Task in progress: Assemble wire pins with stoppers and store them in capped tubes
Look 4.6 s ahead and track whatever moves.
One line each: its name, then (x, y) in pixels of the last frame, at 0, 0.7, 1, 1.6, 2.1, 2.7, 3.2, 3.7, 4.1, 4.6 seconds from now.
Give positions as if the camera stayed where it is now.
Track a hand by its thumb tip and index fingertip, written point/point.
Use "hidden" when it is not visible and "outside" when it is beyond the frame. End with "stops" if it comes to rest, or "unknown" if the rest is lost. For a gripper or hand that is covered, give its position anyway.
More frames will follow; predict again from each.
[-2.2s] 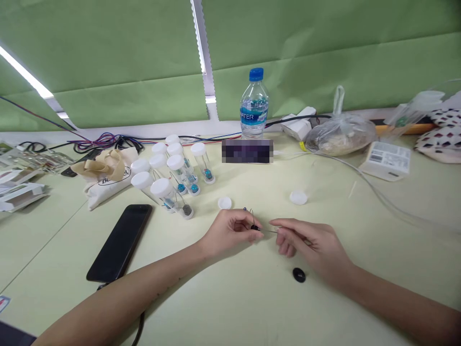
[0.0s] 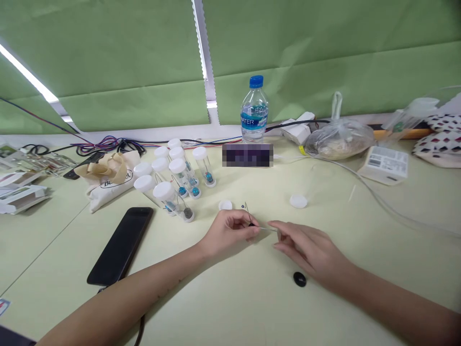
bent wire pin with black stopper: (251, 222) (251, 222) (251, 223) (252, 224) (253, 226) (256, 232) (252, 224) (255, 228) stops
thin metal hex key: (268, 229) (266, 228) (267, 230) (267, 231) (268, 232) (270, 238) (271, 228) (269, 235) stops
left hand: (263, 230)/(260, 232) (263, 230)/(259, 233) (264, 232)/(260, 234) (264, 232)/(260, 235) (264, 235)/(261, 237) (266, 242)/(265, 243) (263, 233)/(260, 237) (266, 241)/(262, 235) (268, 242)/(260, 238) (265, 239)/(259, 244)
right hand: (280, 241)/(270, 227) (284, 240)/(269, 231) (285, 240)/(272, 237) (282, 239)/(272, 234) (291, 241)/(275, 237) (284, 243)/(275, 247) (283, 239)/(271, 235) (291, 241)/(275, 237) (287, 238)/(275, 238) (288, 240)/(269, 236)

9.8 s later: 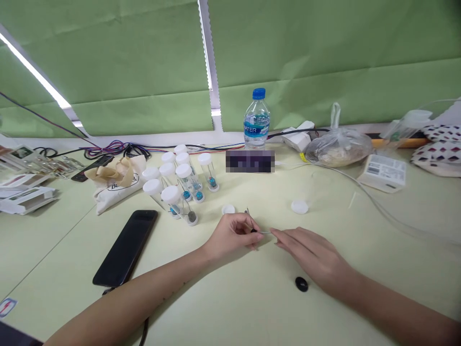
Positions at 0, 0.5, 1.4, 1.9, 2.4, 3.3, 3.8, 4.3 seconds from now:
left hand: (266, 236)/(259, 236) (269, 243)/(262, 240) (268, 239)/(261, 239) (267, 238)/(261, 240) (267, 238)/(259, 240) (269, 244)/(264, 241) (270, 249)/(266, 241) (267, 243)/(265, 235)
right hand: (287, 244)/(274, 232) (290, 241)/(274, 237) (288, 242)/(275, 240) (284, 241)/(271, 233) (286, 243)/(272, 237) (285, 235)/(271, 231) (285, 230)/(274, 227) (285, 227)/(276, 221)

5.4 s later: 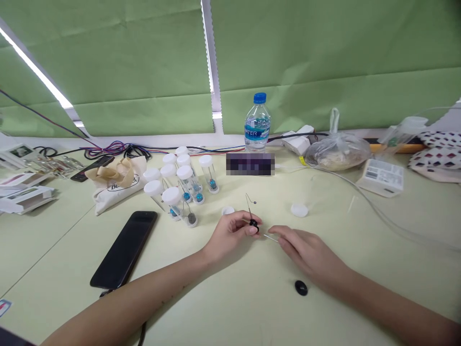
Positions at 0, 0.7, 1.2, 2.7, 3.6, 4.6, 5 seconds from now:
bent wire pin with black stopper: (254, 222) (260, 233) (257, 224) (260, 241) (263, 245) (263, 248) (264, 250)
black round disc: (301, 287) (301, 287) (295, 286) (284, 250) (281, 252) (283, 256) (282, 256)
left hand: (260, 228)/(261, 225) (266, 243)/(263, 234) (259, 227)/(259, 222) (271, 252)/(265, 241) (271, 257)/(267, 245) (274, 263)/(268, 248) (273, 265)/(268, 249)
right hand: (282, 239)/(270, 234) (284, 251)/(277, 253) (292, 288)/(290, 290) (287, 254)/(280, 247) (288, 259)/(282, 253) (289, 260)/(279, 254) (287, 264)/(279, 254)

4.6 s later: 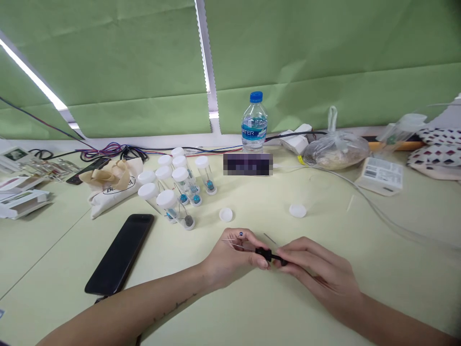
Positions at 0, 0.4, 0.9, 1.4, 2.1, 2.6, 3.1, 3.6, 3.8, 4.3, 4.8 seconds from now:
left hand: (272, 267)/(265, 251) (270, 269)/(265, 252) (271, 271)/(266, 253) (271, 272)/(267, 254) (272, 268)/(267, 251) (267, 257)/(262, 245) (269, 261)/(264, 247) (270, 265)/(266, 249) (271, 265)/(266, 250) (271, 266)/(265, 250) (270, 260)/(265, 247)
right hand: (287, 263)/(276, 258) (285, 267)/(276, 257) (284, 263)/(274, 253) (283, 260)/(279, 259) (285, 246)/(284, 258) (281, 256)/(279, 253) (281, 253)/(279, 252) (281, 253)/(278, 257) (281, 253)/(278, 257) (279, 251)/(277, 259) (278, 249)/(272, 257)

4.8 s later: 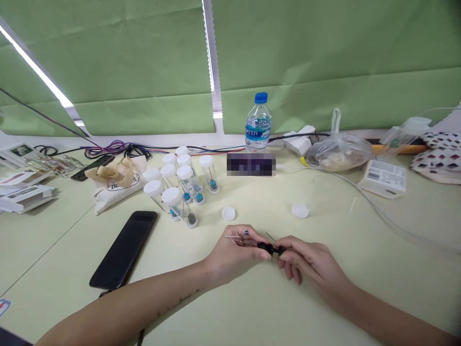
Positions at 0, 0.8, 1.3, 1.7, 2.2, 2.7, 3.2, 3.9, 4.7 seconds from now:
left hand: (273, 258)/(268, 246) (270, 250)/(265, 241) (273, 258)/(267, 246) (273, 259)/(267, 246) (273, 257)/(266, 246) (271, 253)/(267, 247) (269, 248)/(264, 242) (268, 248)/(263, 240) (272, 252)/(265, 243)
right hand: (281, 248)/(274, 257) (284, 253)/(280, 249) (283, 252)/(280, 252) (283, 251)/(279, 252) (283, 250)/(278, 253) (283, 247)/(279, 258) (284, 250)/(277, 248) (281, 249)/(276, 244) (281, 249)/(275, 248)

